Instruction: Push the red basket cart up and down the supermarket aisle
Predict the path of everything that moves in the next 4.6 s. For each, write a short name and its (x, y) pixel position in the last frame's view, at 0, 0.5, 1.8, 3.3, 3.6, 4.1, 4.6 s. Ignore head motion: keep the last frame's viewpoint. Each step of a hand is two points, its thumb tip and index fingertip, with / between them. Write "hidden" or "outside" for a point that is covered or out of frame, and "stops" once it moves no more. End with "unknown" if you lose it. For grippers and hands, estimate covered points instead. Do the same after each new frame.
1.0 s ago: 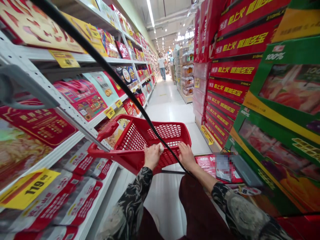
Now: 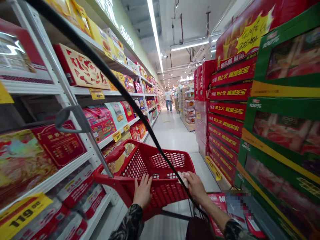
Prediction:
red basket shopping cart: (151, 173) (150, 175) (153, 174) (149, 173) (153, 172) (155, 174) (159, 175)
crumpled white wipe: (184, 179) (187, 180) (192, 176) (160, 177) (168, 184) (165, 181) (148, 180)
left hand: (150, 192)/(152, 177) (152, 192)/(152, 177) (155, 193)/(154, 178) (169, 188)/(169, 173) (164, 184)/(167, 177) (167, 183)/(169, 179) (145, 183)/(149, 180)
right hand: (189, 182)/(181, 176) (189, 181)/(183, 174) (193, 178)/(187, 173) (166, 181)/(167, 174) (180, 187)/(175, 176) (177, 190)/(169, 179) (181, 192)/(172, 182)

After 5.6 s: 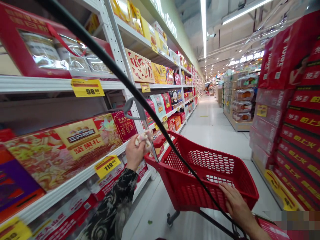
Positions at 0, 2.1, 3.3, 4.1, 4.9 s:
red basket shopping cart: (200, 175) (198, 172) (190, 169) (189, 170) (193, 168)
crumpled white wipe: (144, 139) (185, 172) (229, 187) (232, 183) (215, 172)
left hand: (143, 140)/(141, 135) (181, 173)/(184, 172) (181, 172)/(176, 172) (184, 173)/(179, 173) (186, 172)/(183, 166)
right hand: (228, 198)/(217, 186) (230, 199)/(219, 188) (238, 196)/(229, 185) (236, 191)/(228, 179) (216, 177)/(211, 169)

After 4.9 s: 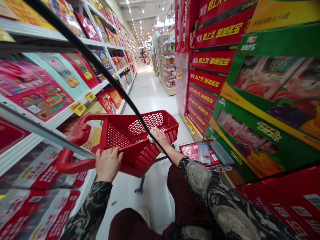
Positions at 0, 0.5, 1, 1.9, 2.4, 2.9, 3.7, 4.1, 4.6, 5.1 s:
red basket shopping cart: (131, 141) (139, 139) (141, 134) (144, 136) (142, 136) (142, 134) (141, 135) (141, 135) (140, 136) (138, 138)
crumpled white wipe: (152, 135) (153, 131) (115, 150) (126, 161) (128, 158) (131, 153) (135, 138) (121, 138) (140, 134) (149, 132)
left hand: (122, 150)/(119, 145) (123, 153)/(123, 142) (106, 152)/(106, 149) (109, 151)/(111, 144) (109, 157)/(109, 146) (131, 157)/(129, 156) (111, 155)/(111, 146) (113, 155)/(112, 145) (109, 157)/(109, 148) (106, 162)/(102, 152)
right hand: (153, 138)/(149, 134) (155, 135)/(150, 130) (120, 154)/(113, 147) (127, 164)/(119, 164) (134, 158)/(126, 155) (132, 154)/(129, 147) (134, 139)/(133, 140) (123, 139)/(121, 135) (145, 138)/(139, 133) (153, 138)/(147, 132)

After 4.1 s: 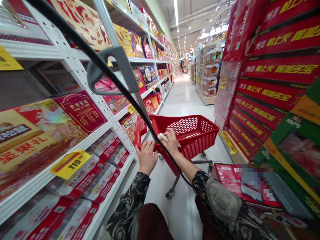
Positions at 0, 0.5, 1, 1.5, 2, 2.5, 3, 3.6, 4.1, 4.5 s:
crumpled white wipe: (162, 137) (177, 138) (185, 138) (184, 138) (184, 138) (181, 140) (173, 141) (125, 102) (155, 144) (165, 139)
left hand: (155, 150)/(156, 141) (152, 150)/(153, 143) (150, 154)/(149, 145) (166, 156)/(167, 145) (166, 156)/(167, 145) (167, 157)/(168, 145) (169, 158)/(170, 146) (147, 150)/(146, 145) (155, 147)/(152, 140) (155, 145)/(154, 139)
right hand: (164, 139)/(162, 135) (181, 143)/(176, 136) (188, 145)/(183, 138) (188, 145)/(182, 140) (189, 145)/(183, 140) (187, 148)/(181, 142) (180, 147)/(173, 141) (132, 114)/(120, 108) (161, 149)/(154, 147) unknown

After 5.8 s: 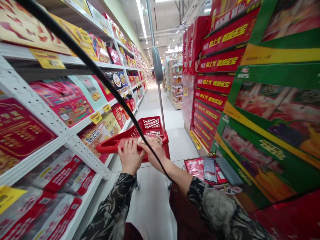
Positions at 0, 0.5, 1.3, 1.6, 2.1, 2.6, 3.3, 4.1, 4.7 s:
crumpled white wipe: (142, 141) (142, 141) (155, 138) (147, 127) (137, 127) (132, 137) (134, 138) (159, 133) (148, 135)
left hand: (143, 147)/(137, 139) (141, 150)/(137, 139) (136, 155)/(133, 144) (138, 147)/(135, 136) (137, 133)/(132, 124) (133, 141)/(136, 135) (132, 141)/(137, 136) (159, 137)/(161, 133) (147, 138)/(149, 134)
right hand: (145, 146)/(140, 144) (146, 149)/(141, 144) (143, 147)/(139, 141) (151, 134)/(146, 126) (153, 132)/(148, 131) (165, 139)/(160, 132) (166, 140)/(162, 131) (167, 142)/(161, 132) (165, 143)/(160, 133)

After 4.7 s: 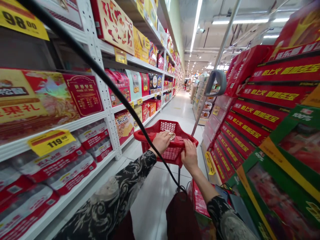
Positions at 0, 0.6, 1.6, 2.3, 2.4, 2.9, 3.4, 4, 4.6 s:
red basket shopping cart: (166, 141) (167, 140) (164, 147) (157, 155) (157, 155) (157, 153) (159, 152) (157, 150) (160, 149)
crumpled white wipe: (172, 136) (159, 131) (155, 137) (148, 143) (149, 145) (150, 140) (149, 140) (146, 139) (150, 138)
left hand: (170, 138)/(173, 135) (158, 133)/(160, 132) (153, 141)/(154, 140) (145, 147)/(148, 143) (149, 148)/(152, 144) (150, 143)/(152, 141) (151, 143)/(154, 139) (149, 141)/(150, 138) (151, 140)/(151, 136)
right hand: (184, 150)/(183, 139) (183, 148)/(181, 139) (183, 150)/(183, 142) (171, 153)/(171, 144) (170, 153)/(170, 143) (167, 153)/(166, 143) (166, 152)/(166, 143) (179, 183)/(173, 171) (165, 213)/(164, 214)

